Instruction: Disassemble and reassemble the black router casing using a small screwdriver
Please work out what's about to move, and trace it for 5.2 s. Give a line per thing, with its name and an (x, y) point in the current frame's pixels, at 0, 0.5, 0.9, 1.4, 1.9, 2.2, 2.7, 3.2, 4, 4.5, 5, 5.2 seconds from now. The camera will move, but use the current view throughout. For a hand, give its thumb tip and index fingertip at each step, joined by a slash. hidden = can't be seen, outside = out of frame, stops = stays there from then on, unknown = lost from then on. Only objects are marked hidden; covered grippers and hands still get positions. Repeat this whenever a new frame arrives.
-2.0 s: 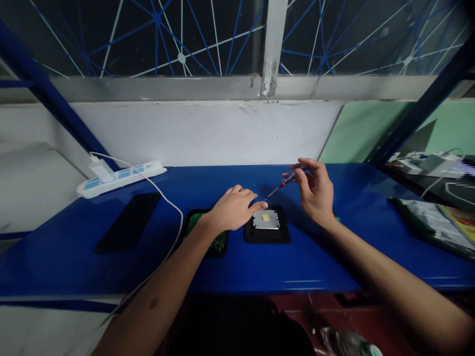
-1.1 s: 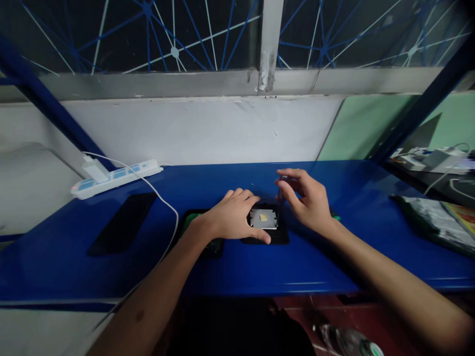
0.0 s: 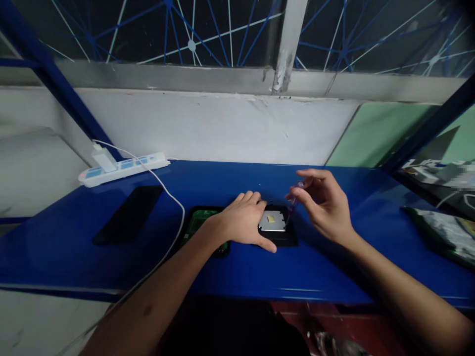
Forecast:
right hand: (294, 192)/(298, 176) (301, 189)/(298, 187) (308, 192)/(300, 192) (304, 191)/(302, 188) (305, 186)/(300, 186) (315, 181)/(300, 185) (304, 193)/(301, 191) (299, 191)/(298, 189) (297, 193)/(302, 190) (294, 192)/(301, 187) (297, 191)/(304, 188) (295, 192)/(307, 189)

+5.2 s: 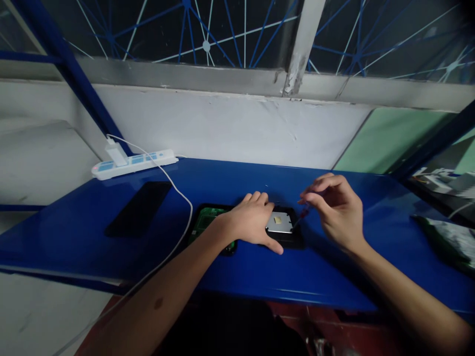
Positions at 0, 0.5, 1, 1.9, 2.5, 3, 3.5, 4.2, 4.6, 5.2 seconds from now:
small purple and red screwdriver: (304, 211) (303, 211) (305, 211) (305, 204) (295, 192) (299, 187) (293, 197) (274, 204) stops
left hand: (288, 257)/(275, 213) (287, 257)/(274, 212) (286, 256)/(274, 212) (286, 257)/(275, 211) (271, 202)/(271, 204) (266, 208)/(275, 206) (265, 214)/(269, 209) (277, 263)/(268, 218) (278, 264)/(268, 221) (280, 268)/(272, 219)
right hand: (305, 194)/(318, 192) (305, 197)/(307, 190) (308, 195)/(313, 192) (316, 188)/(312, 177) (313, 181)/(314, 176) (322, 176)/(323, 172) (299, 181)/(302, 171) (278, 188)/(281, 178) (279, 189)/(282, 178) (275, 195)/(278, 187)

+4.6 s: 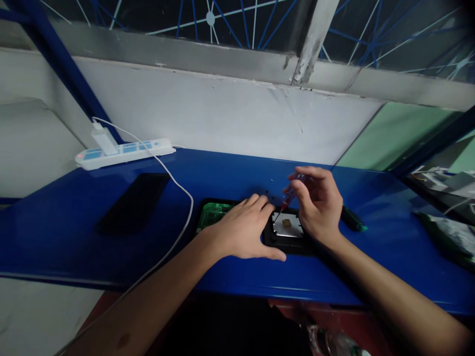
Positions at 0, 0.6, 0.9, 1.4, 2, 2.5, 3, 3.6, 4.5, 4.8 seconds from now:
left hand: (288, 261)/(275, 217) (290, 266)/(280, 214) (289, 266)/(278, 215) (289, 265)/(282, 210) (288, 267)/(285, 213) stops
right hand: (293, 183)/(297, 171) (290, 189)/(294, 181) (292, 185)/(294, 173) (293, 193)/(292, 186) (281, 206)/(280, 188) (299, 182)/(291, 172) (296, 190)/(292, 175) (279, 202)/(292, 180) (302, 194)/(294, 177) (295, 196)/(293, 174)

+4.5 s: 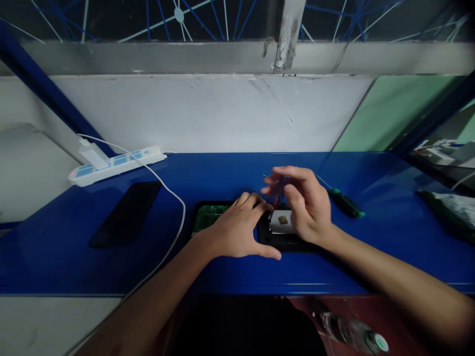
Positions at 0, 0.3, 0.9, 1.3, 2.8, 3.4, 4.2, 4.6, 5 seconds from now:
small purple and red screwdriver: (277, 198) (277, 196) (280, 200) (278, 201) (286, 195) (296, 169) (314, 164) (299, 169) (303, 174)
left hand: (281, 260)/(277, 211) (281, 261)/(278, 209) (280, 261)/(277, 212) (282, 260)/(279, 210) (281, 261)/(276, 212) (275, 218)/(265, 200) (266, 201)/(262, 194) (265, 194)/(260, 194) (261, 193)/(260, 193)
right hand: (286, 189)/(274, 172) (279, 191)/(273, 169) (284, 191)/(276, 177) (276, 193)/(274, 174) (286, 185)/(276, 170) (297, 160)/(295, 148) (307, 150)/(306, 140) (293, 170)/(293, 167) (299, 168)/(296, 165)

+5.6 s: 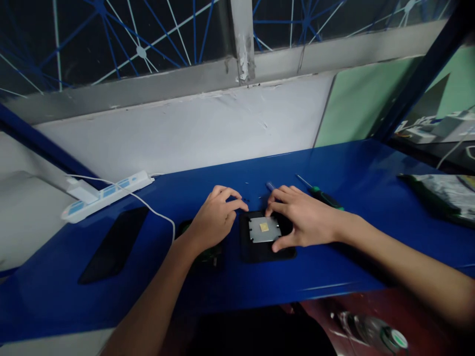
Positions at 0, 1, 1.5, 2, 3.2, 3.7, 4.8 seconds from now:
notched silver metal plate with yellow pad: (264, 229) (262, 213) (261, 208) (259, 207) (258, 207) (255, 213) (258, 214)
left hand: (231, 208)/(246, 213) (246, 205)/(249, 198) (261, 230)/(254, 197) (257, 222)/(252, 198) (254, 220)/(251, 197) (263, 227)/(258, 202) (262, 230)/(257, 201)
right hand: (273, 250)/(269, 218) (269, 229)/(265, 204) (268, 224)/(265, 196) (267, 223)/(262, 194) (267, 224)/(262, 193) (262, 238)/(254, 198) (258, 229)/(254, 202)

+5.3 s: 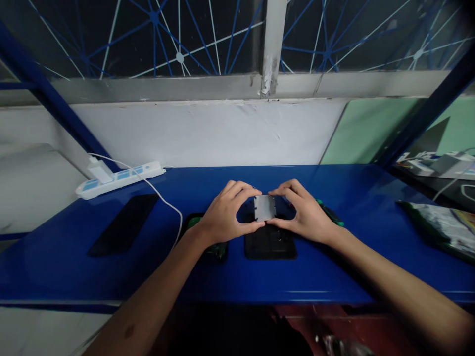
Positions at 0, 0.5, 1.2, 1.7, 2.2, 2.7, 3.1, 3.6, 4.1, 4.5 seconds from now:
left hand: (263, 222)/(263, 197) (259, 218)/(260, 197) (257, 217)/(258, 198) (258, 220)/(257, 199) (261, 222)/(261, 201) (269, 227)/(267, 202) (272, 228)/(268, 199) (267, 226)/(265, 199) (261, 221)/(260, 197) (259, 221)/(259, 197)
right hand: (271, 221)/(270, 196) (273, 218)/(273, 194) (272, 218)/(272, 195) (272, 221)/(272, 196) (270, 228)/(271, 200) (266, 236)/(266, 198) (262, 232)/(263, 204) (267, 224)/(267, 201) (272, 219)/(270, 196) (272, 220)/(271, 196)

